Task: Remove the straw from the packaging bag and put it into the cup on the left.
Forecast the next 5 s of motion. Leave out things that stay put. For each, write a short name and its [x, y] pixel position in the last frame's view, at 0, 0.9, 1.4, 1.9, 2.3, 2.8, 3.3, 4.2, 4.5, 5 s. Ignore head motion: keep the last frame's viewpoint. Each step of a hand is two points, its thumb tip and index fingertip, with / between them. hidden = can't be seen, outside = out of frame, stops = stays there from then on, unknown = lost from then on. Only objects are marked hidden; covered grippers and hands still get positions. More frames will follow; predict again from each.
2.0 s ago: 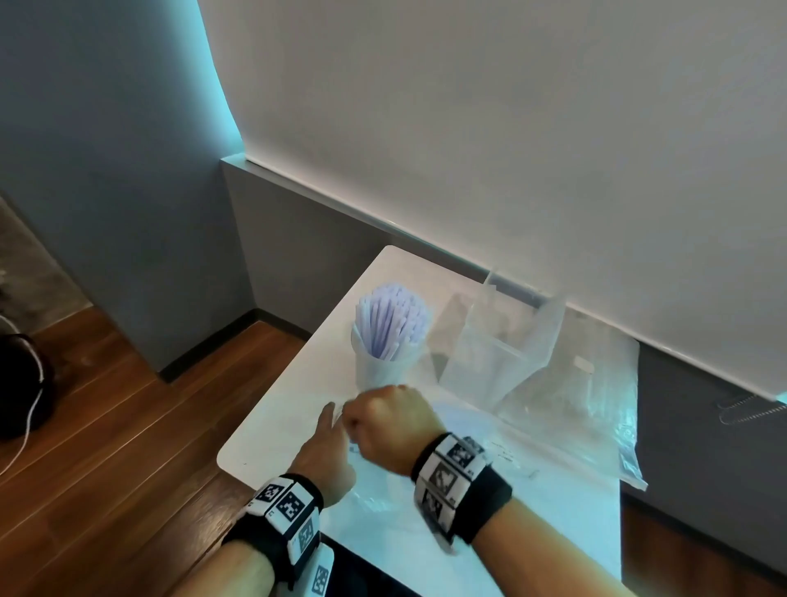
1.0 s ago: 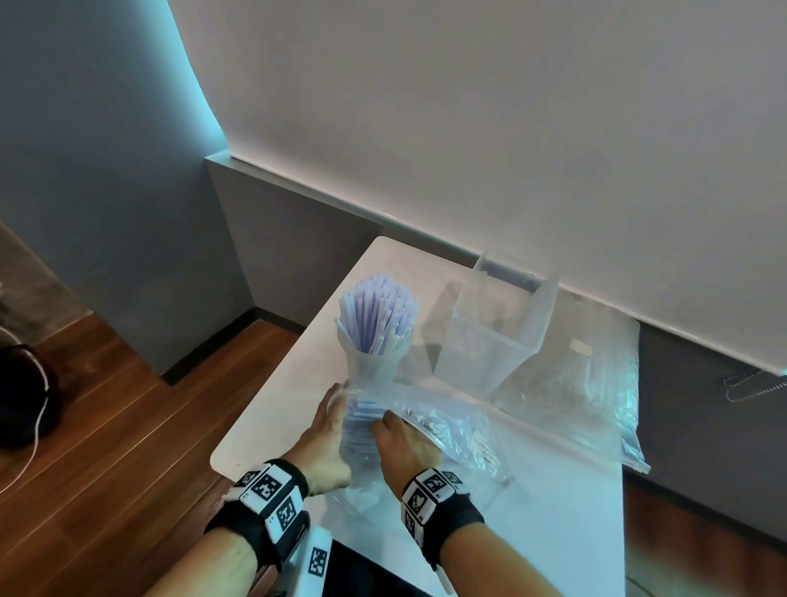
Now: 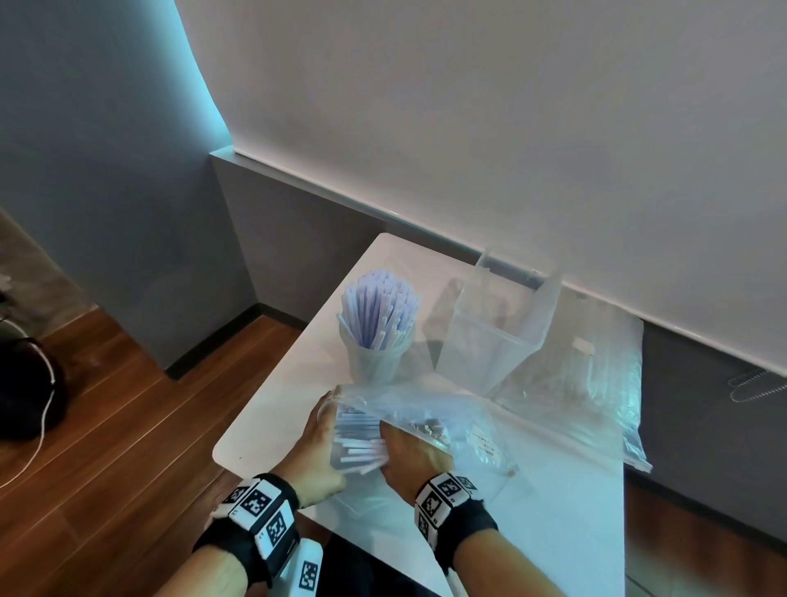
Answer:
clear plastic packaging bag: [418, 441] [401, 439] [400, 439] [401, 444] [418, 449] [413, 448] [411, 450] [398, 447] [422, 441] [417, 432]
bunch of white wrapped straws: [387, 453] [424, 441] [423, 443] [421, 428] [414, 279] [387, 299] hidden hidden hidden hidden
left hand: [338, 480]/[344, 386] [343, 483]/[342, 387] [345, 480]/[341, 383] [349, 478]/[345, 384] [349, 471]/[348, 382] [351, 471]/[350, 383] [358, 477]/[355, 384] [343, 453]/[349, 379] [333, 459]/[349, 380] [337, 464]/[349, 379]
right hand: [383, 447]/[380, 423] [403, 434]/[416, 449] [405, 448]/[414, 445] [409, 422]/[421, 429] [395, 284]/[396, 276] [355, 306]/[380, 252] [371, 295]/[366, 276] [364, 366]/[350, 376] [397, 451]/[371, 427] [397, 437]/[375, 421]

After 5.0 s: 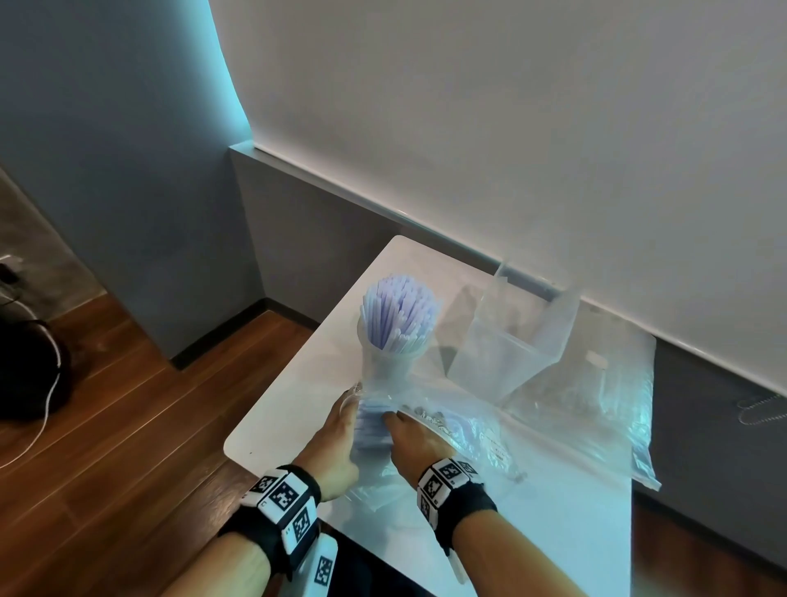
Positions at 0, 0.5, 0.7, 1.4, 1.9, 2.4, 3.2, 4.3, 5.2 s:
clear plastic packaging bag: [430, 437] [431, 440] [432, 439] [432, 441] [429, 447] [416, 445] [414, 447] [424, 453] [422, 456]
bunch of white wrapped straws: hidden hidden hidden [411, 443] [411, 454] [433, 447] [440, 419] [398, 317] hidden
right hand: [407, 441]/[386, 423] [402, 444]/[388, 425] [397, 450]/[389, 429] [399, 444]/[386, 421] [398, 451]/[396, 444] [412, 442]/[418, 450] [422, 421]/[431, 430] [385, 288]/[416, 225] [369, 334]/[368, 291]

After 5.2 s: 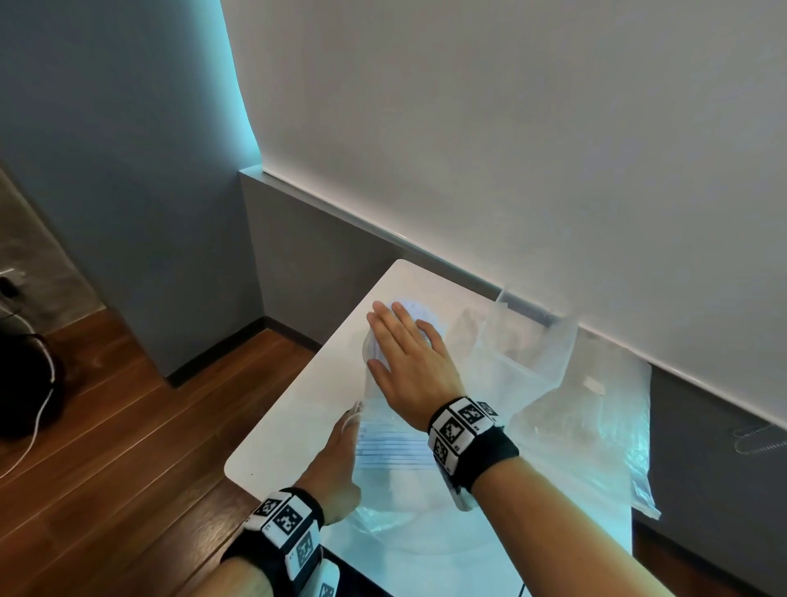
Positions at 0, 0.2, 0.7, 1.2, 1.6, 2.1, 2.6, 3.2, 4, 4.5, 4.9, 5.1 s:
clear plastic packaging bag: [424, 480] [425, 483] [424, 474] [429, 466] [440, 460] [439, 461] [439, 460] [431, 459] [417, 468] [427, 472] stops
bunch of white wrapped straws: hidden hidden hidden hidden hidden hidden hidden [397, 452] [424, 450] [460, 305] [430, 339] hidden
left hand: [357, 486]/[367, 398] [357, 482]/[371, 396] [351, 471]/[364, 397] [352, 465]/[367, 395] [356, 470]/[371, 395] [353, 471]/[367, 395] [351, 474]/[368, 394] [381, 472]/[373, 406] [355, 477]/[363, 393] stops
right hand: [375, 357]/[374, 315] [376, 351]/[380, 309] [399, 404]/[381, 400] [398, 427]/[379, 432] [402, 457]/[390, 439] [400, 456]/[391, 430] [397, 462]/[391, 433] [390, 451]/[390, 429] [409, 441]/[421, 454] [442, 296]/[452, 304] [403, 341]/[425, 290] [414, 313]/[453, 248]

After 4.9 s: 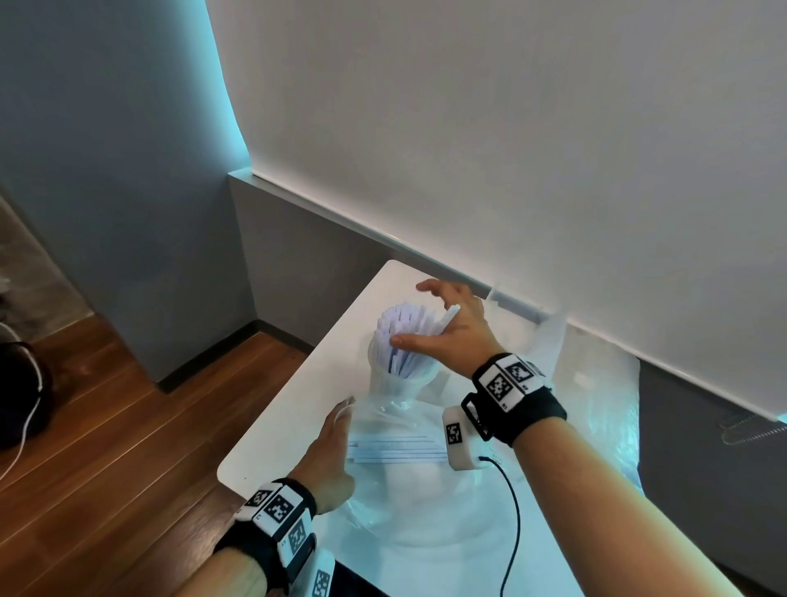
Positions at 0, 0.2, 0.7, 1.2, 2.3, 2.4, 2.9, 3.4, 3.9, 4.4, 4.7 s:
clear plastic packaging bag: [418, 470] [418, 472] [420, 471] [418, 473] [439, 473] [439, 473] [428, 467] [426, 483] [416, 482] [430, 474] [433, 472]
bunch of white wrapped straws: [397, 449] [397, 449] [397, 449] [397, 449] [396, 464] [396, 465] [413, 453] [454, 450] [462, 462] [473, 460] [511, 354]
left hand: [348, 479]/[360, 395] [351, 479]/[362, 395] [351, 479]/[364, 392] [347, 480]/[360, 394] [355, 485]/[376, 404] [360, 484]/[376, 404] [371, 478]/[370, 398] [391, 537]/[403, 442] [368, 533]/[386, 501] [407, 489]/[408, 459] [395, 417]/[375, 380]
right hand: [394, 340]/[415, 290] [404, 313]/[441, 248] [397, 338]/[386, 302] [392, 361]/[375, 338] [411, 471]/[399, 457] [411, 474]/[403, 459] [413, 452]/[408, 456] [436, 434]/[446, 453] [441, 455]/[452, 463] [451, 452]/[464, 461] [479, 345]/[486, 355]

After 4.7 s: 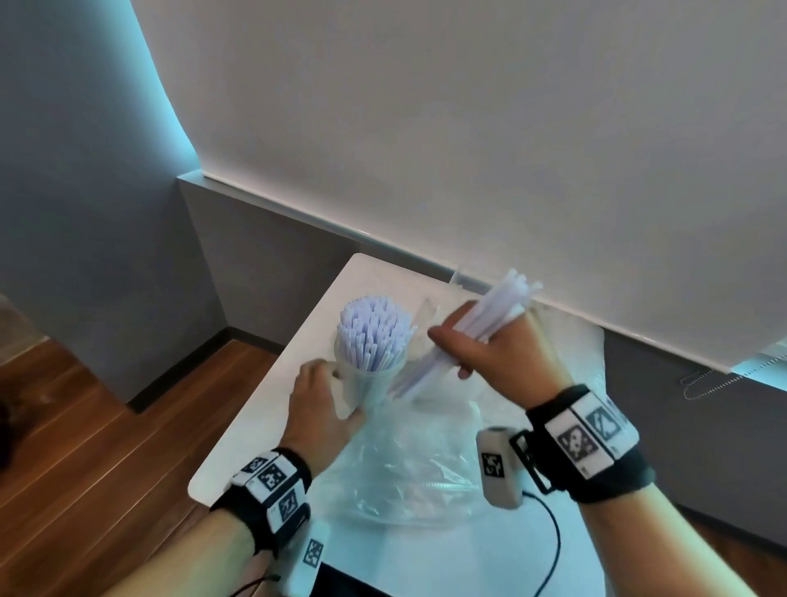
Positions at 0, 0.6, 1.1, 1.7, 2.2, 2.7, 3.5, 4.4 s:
bunch of white wrapped straws: [465, 335] [389, 317] [380, 330] hidden hidden hidden hidden hidden
left hand: [366, 410]/[343, 375] [402, 367]/[358, 319] [402, 366]/[357, 318] [395, 366]/[354, 317] [392, 372]/[353, 322] [400, 368]/[352, 321] [397, 362]/[354, 317] [394, 361]/[353, 318]
right hand: [436, 329]/[444, 339] [359, 342]/[381, 298] [365, 329]/[363, 310] [382, 323]/[371, 301] [379, 317]/[374, 304] [379, 323]/[376, 312] [379, 351]/[380, 313] [385, 346]/[379, 307]

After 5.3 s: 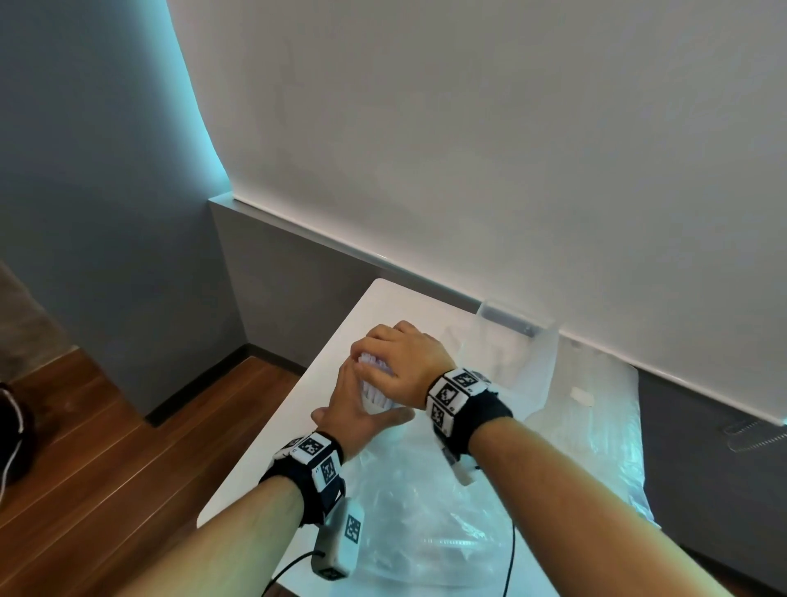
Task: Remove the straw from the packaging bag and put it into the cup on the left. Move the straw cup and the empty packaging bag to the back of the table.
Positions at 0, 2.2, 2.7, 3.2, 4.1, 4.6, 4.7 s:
flat plastic pack of clear straws: [584, 416] [584, 416] hidden hidden [528, 522] stops

